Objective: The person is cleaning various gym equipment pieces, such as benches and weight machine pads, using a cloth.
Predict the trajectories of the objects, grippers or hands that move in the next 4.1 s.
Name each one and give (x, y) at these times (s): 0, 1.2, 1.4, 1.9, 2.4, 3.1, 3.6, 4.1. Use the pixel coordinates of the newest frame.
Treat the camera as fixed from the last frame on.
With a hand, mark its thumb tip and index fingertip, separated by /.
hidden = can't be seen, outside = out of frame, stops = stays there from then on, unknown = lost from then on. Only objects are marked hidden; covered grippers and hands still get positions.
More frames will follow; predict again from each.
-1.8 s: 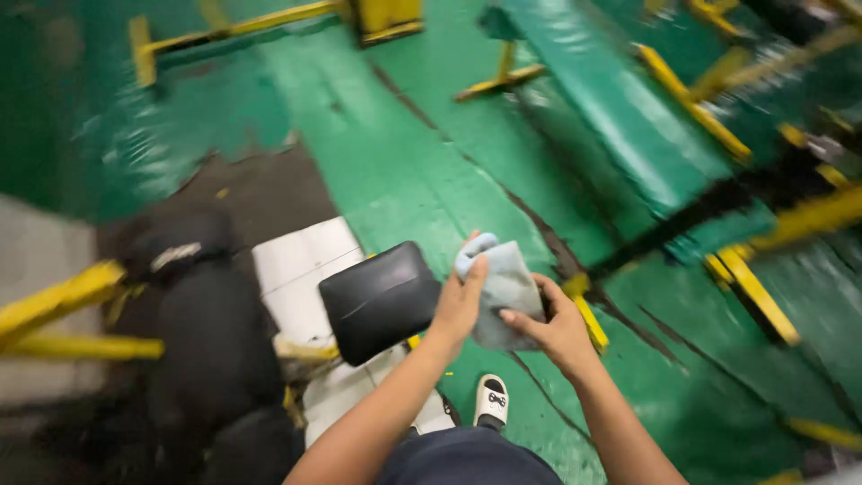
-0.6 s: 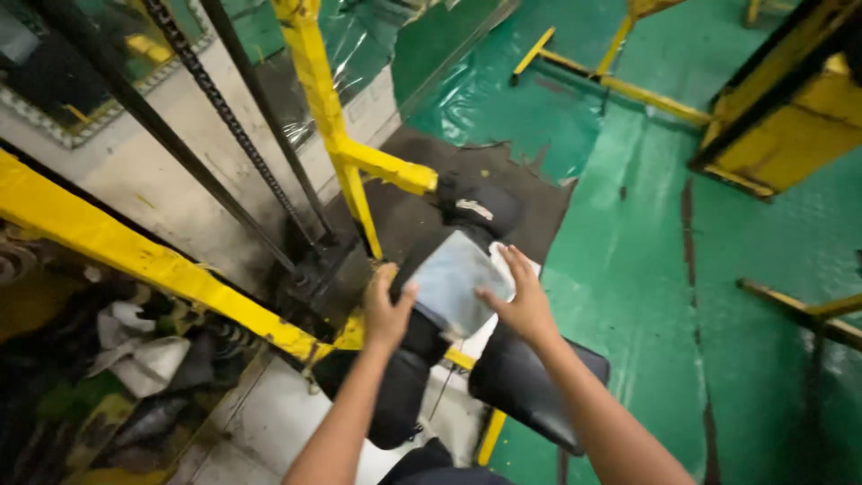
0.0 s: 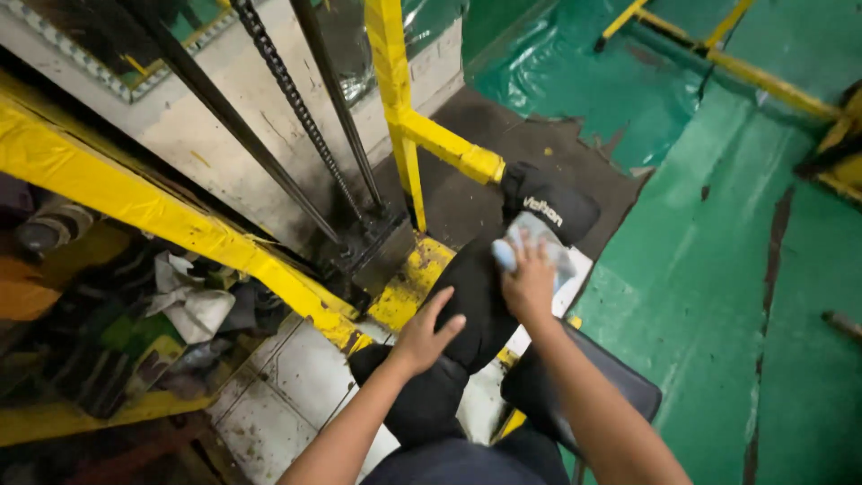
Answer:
light blue cleaning cloth: (535, 247) (557, 195) (554, 202) (541, 189) (562, 199) (584, 264) (394, 332) (311, 333)
left hand: (460, 328)/(447, 294) (553, 255)/(518, 207) (553, 259)/(515, 211) (552, 250)/(514, 206) (539, 249)/(516, 210) (534, 250)/(523, 221) (339, 324)/(348, 316) (291, 381)/(292, 370)
right hand: (503, 276)/(506, 243) (531, 191)/(543, 191) (544, 232)/(547, 194) (517, 196)/(519, 165) (554, 222)/(553, 184) (573, 279)/(577, 264) (427, 364)/(393, 313) (319, 381)/(281, 355)

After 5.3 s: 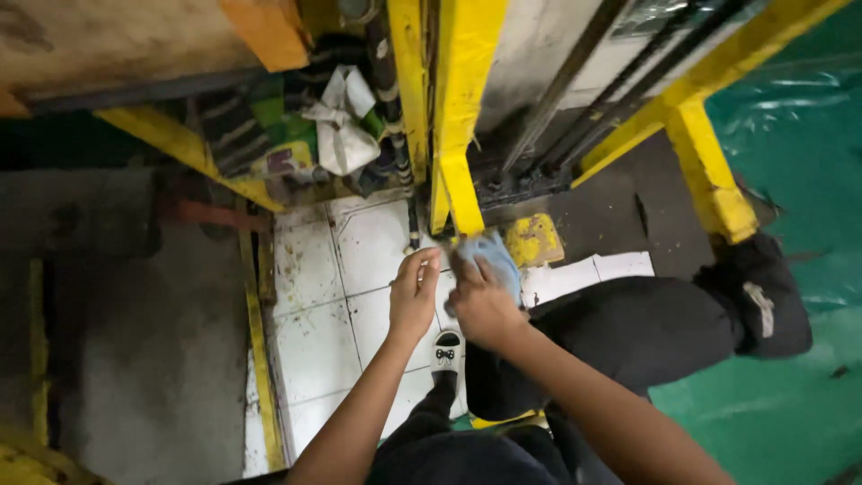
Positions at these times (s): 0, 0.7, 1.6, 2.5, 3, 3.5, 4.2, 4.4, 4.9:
light blue cleaning cloth: (490, 264) (639, 407) (744, 374) (691, 354) (704, 358) (739, 317) (727, 334) (677, 364) (717, 339)
left hand: (435, 262)/(436, 253) (661, 365)/(671, 324) (649, 373)/(673, 334) (631, 379)/(665, 325) (636, 381)/(670, 324) (641, 382)/(664, 324) (640, 383)/(668, 324) (650, 386)/(672, 325) (639, 383)/(667, 324)
right hand: (460, 309)/(460, 296) (642, 436)/(651, 397) (705, 399)/(755, 369) (631, 373)/(673, 342) (665, 382)/(703, 351) (694, 350)/(726, 313) (687, 365)/(718, 328) (656, 397)/(671, 361) (683, 369)/(706, 333)

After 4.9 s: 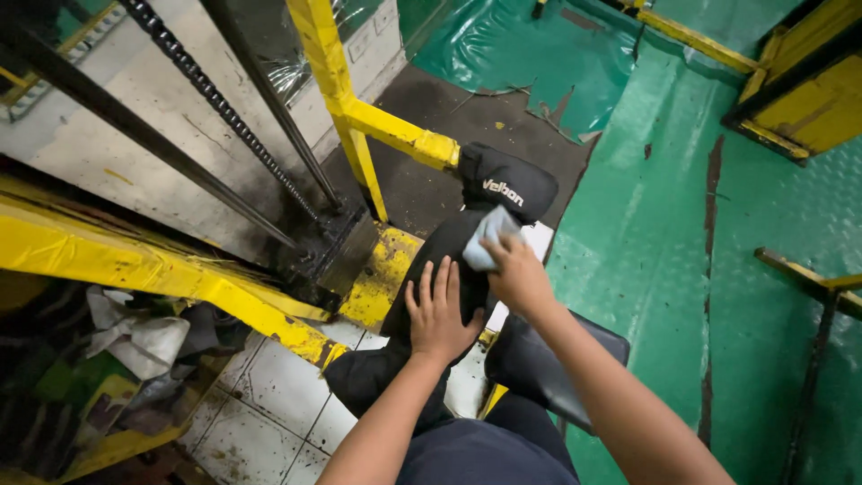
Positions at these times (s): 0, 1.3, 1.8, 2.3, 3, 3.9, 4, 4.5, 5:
light blue cleaning cloth: (493, 237) (493, 241) (511, 234) (578, 381) (661, 443) (621, 384) (586, 361) (584, 347) (550, 320)
left hand: (478, 313)/(450, 261) (477, 312)/(450, 263) (476, 315)/(450, 262) (544, 345)/(532, 317) (653, 428)/(633, 403) (545, 397)/(536, 379) (534, 374)/(519, 349) (520, 353)/(481, 338) (528, 358)/(485, 341)
right hand: (496, 275)/(484, 240) (494, 288)/(474, 248) (519, 274)/(512, 241) (601, 383)/(581, 367) (705, 428)/(687, 405) (659, 378)/(660, 355) (609, 362)/(631, 340) (561, 372)/(566, 332) (522, 332)/(530, 301)

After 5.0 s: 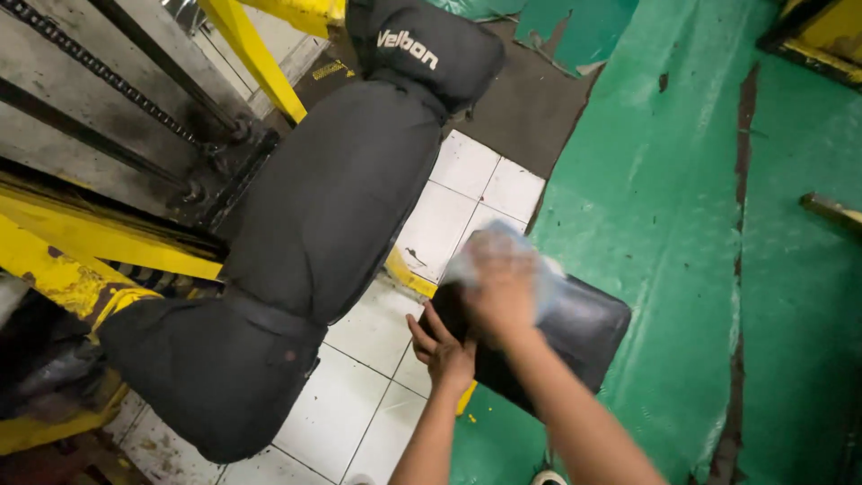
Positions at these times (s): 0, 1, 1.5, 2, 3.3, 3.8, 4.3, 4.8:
light blue cleaning cloth: (504, 272) (497, 284) (594, 306) (489, 296) (648, 461) outside (524, 307) outside
left hand: (479, 326)/(423, 306) (464, 329)/(431, 305) (494, 344)/(428, 303) (487, 344)/(428, 307) (565, 452)/(533, 399) outside (468, 258)/(452, 262) (364, 38)/(321, 37)
right hand: (464, 289)/(476, 245) (457, 317)/(456, 273) (565, 278)/(585, 279) (446, 325)/(445, 281) (687, 449)/(648, 434) outside (569, 303)/(559, 262) (416, 25)/outside

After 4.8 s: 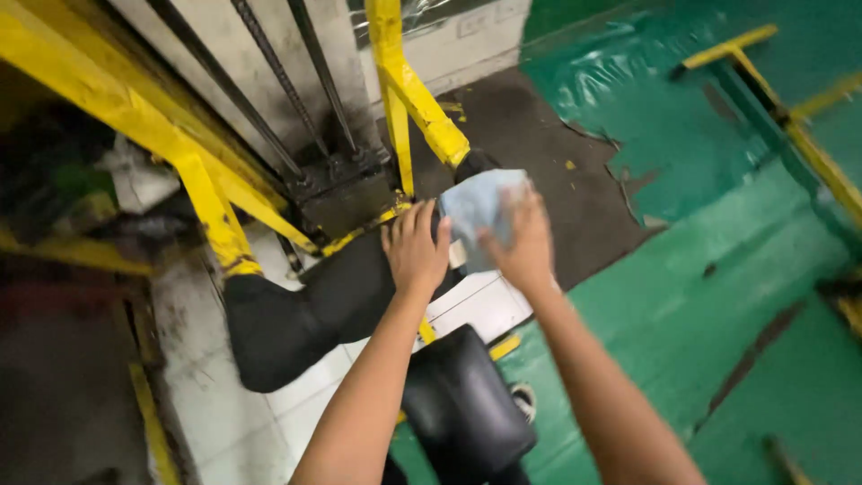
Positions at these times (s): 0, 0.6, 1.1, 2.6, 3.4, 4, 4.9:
light blue cleaning cloth: (482, 216) (480, 179) (471, 172) (470, 229) (346, 285) (221, 251) (442, 300)
left hand: (449, 225)/(428, 206) (450, 224)/(436, 201) (451, 232)/(437, 212) (388, 269)/(365, 249) (229, 338)/(212, 317) (234, 337)/(214, 317) (235, 337)/(220, 315)
right hand: (481, 232)/(508, 186) (462, 181)/(462, 151) (463, 175)/(452, 152) (483, 219)/(475, 197) (343, 292)/(335, 267) (206, 254)/(182, 238) (451, 322)/(444, 304)

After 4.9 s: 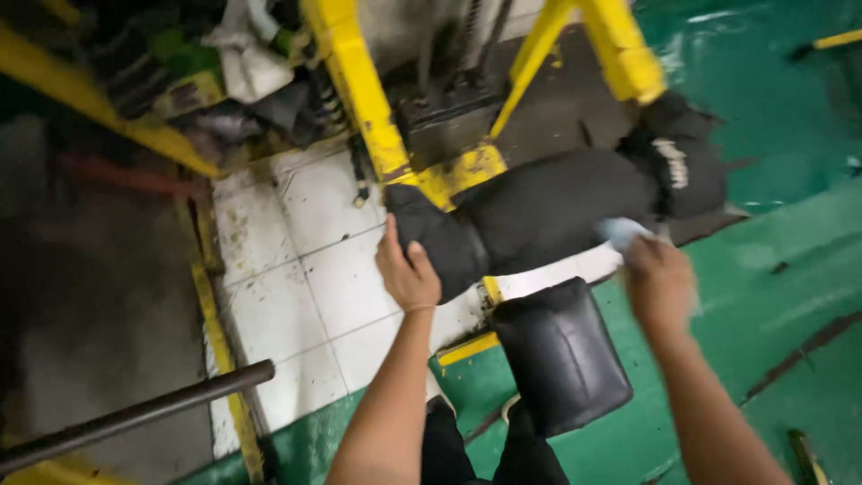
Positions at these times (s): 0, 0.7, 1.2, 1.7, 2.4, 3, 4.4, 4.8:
light blue cleaning cloth: (628, 238) (815, 386) outside outside (860, 67) outside outside outside
left hand: (415, 240)/(390, 215) (726, 339)/(730, 330) outside outside outside/(825, 57) outside outside outside
right hand: (631, 263)/(631, 243) outside/(842, 360) outside outside outside outside outside outside

